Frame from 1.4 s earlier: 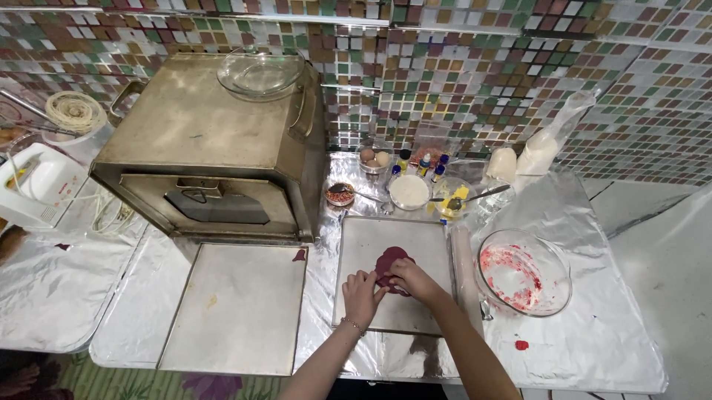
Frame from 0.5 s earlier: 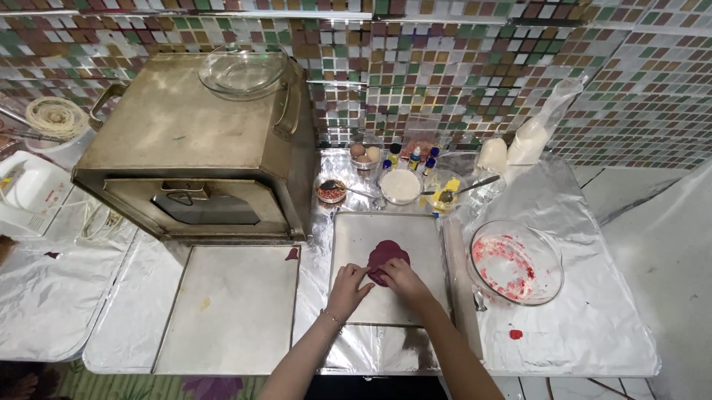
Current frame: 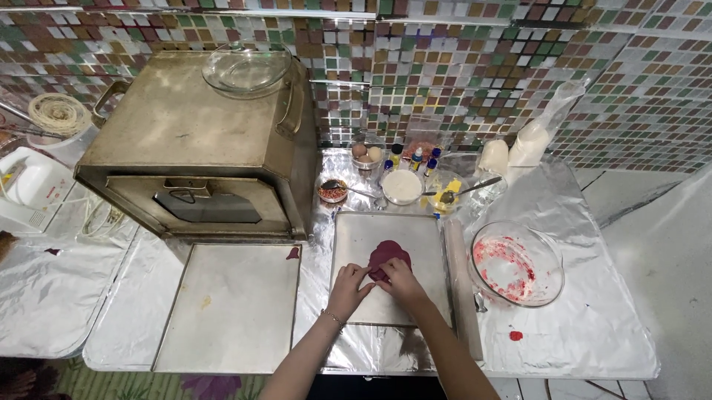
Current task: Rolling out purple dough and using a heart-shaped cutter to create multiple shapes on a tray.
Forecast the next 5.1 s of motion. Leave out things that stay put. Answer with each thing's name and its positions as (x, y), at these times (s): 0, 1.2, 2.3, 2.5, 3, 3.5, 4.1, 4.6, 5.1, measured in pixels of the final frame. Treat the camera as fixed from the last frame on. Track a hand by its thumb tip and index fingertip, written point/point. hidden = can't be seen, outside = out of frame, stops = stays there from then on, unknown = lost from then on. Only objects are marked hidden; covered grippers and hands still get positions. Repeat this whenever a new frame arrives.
heart-shaped metal cookie cutter: hidden hidden (384, 268) (385, 267) (421, 264) stops
left hand: (374, 283)/(371, 269) (376, 284)/(372, 270) (377, 285)/(373, 271) (376, 284)/(373, 271) (367, 271)/(369, 264) (368, 270)/(370, 267) (373, 271)/(370, 266) (373, 263)/(368, 254) (368, 273)/(362, 260)
right hand: (375, 282)/(378, 267) (379, 283)/(381, 262) (378, 282)/(381, 264) (381, 279)/(384, 261) (418, 268)/(426, 257) (394, 281)/(389, 276) (389, 278)/(382, 276) (389, 273)/(382, 266) (381, 278)/(376, 272)

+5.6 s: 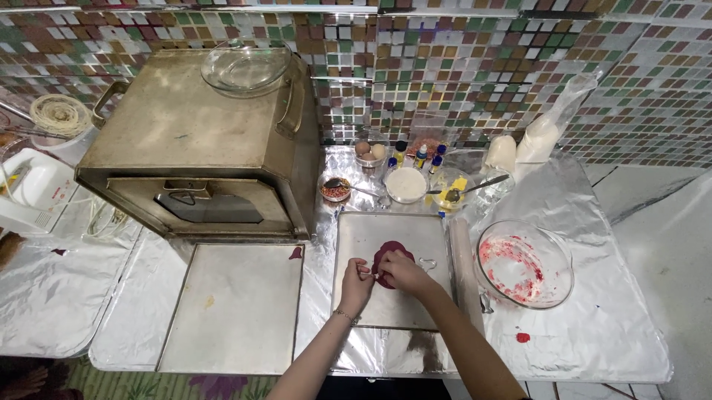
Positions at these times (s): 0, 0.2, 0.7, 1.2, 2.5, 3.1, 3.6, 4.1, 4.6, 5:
bell-shaped metal cookie cutter: (382, 276) (381, 275) (381, 275) (383, 275) (385, 275) (387, 272) (395, 269) (390, 264) stops
left hand: (371, 277)/(364, 264) (372, 277)/(365, 265) (373, 276)/(367, 265) (379, 284)/(371, 263) (378, 284)/(371, 264) (384, 279)/(370, 260) (382, 282)/(371, 262) (392, 268)/(386, 257) (387, 271)/(385, 265) (376, 266)/(379, 264)
right hand: (384, 277)/(380, 274) (384, 277)/(378, 274) (385, 278)/(381, 275) (383, 276)/(379, 274) (388, 278)/(384, 273) (386, 277)/(383, 270) (392, 273)/(391, 267) (392, 270)/(384, 257) (391, 264)/(386, 249) (387, 262)/(385, 248)

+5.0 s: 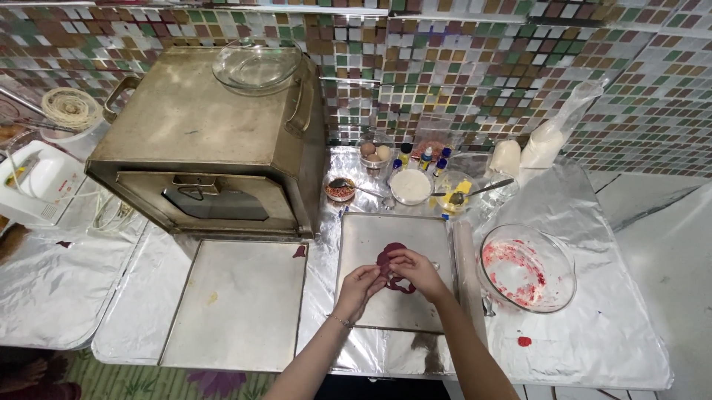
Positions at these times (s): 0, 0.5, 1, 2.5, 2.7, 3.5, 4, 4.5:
bell-shaped metal cookie cutter: (389, 268) (390, 267) (416, 280) (415, 279) (414, 278) (462, 261) hidden hidden
bell-shaped purple dough cutout: (386, 269) (386, 268) (281, 252) (288, 250) (288, 250) (286, 252) stops
left hand: (379, 270)/(381, 267) (380, 274)/(380, 268) (280, 254)/(280, 250) (287, 250)/(284, 251) (290, 247)/(283, 251) (305, 243)/(304, 240) (377, 276)/(376, 269) (379, 280)/(380, 270)
right hand: (390, 266)/(388, 252) (391, 259)/(389, 252) (418, 275)/(414, 270) (417, 276)/(413, 269) (417, 275)/(413, 269) (459, 262)/(459, 258) (427, 274)/(429, 259) (424, 269)/(424, 255)

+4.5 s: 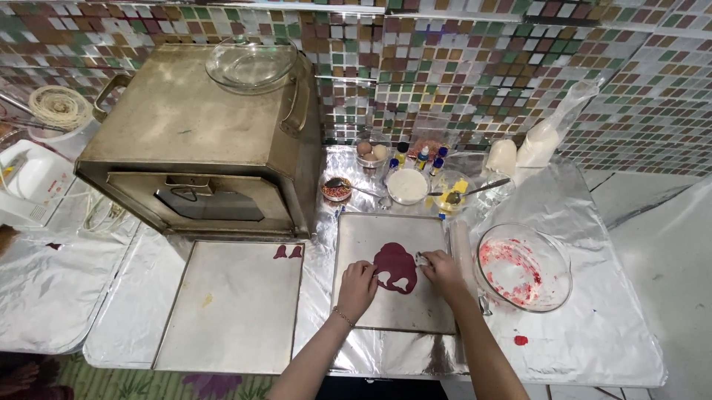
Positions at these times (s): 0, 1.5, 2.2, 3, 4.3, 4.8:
heart-shaped metal cookie cutter: (422, 259) (406, 266) stops
left hand: (376, 278)/(377, 269) (400, 272)/(400, 259) (400, 275)/(403, 263) stops
right hand: (422, 267)/(421, 253) (409, 272)/(408, 261) (408, 273)/(408, 265) (407, 274)/(408, 269) stops

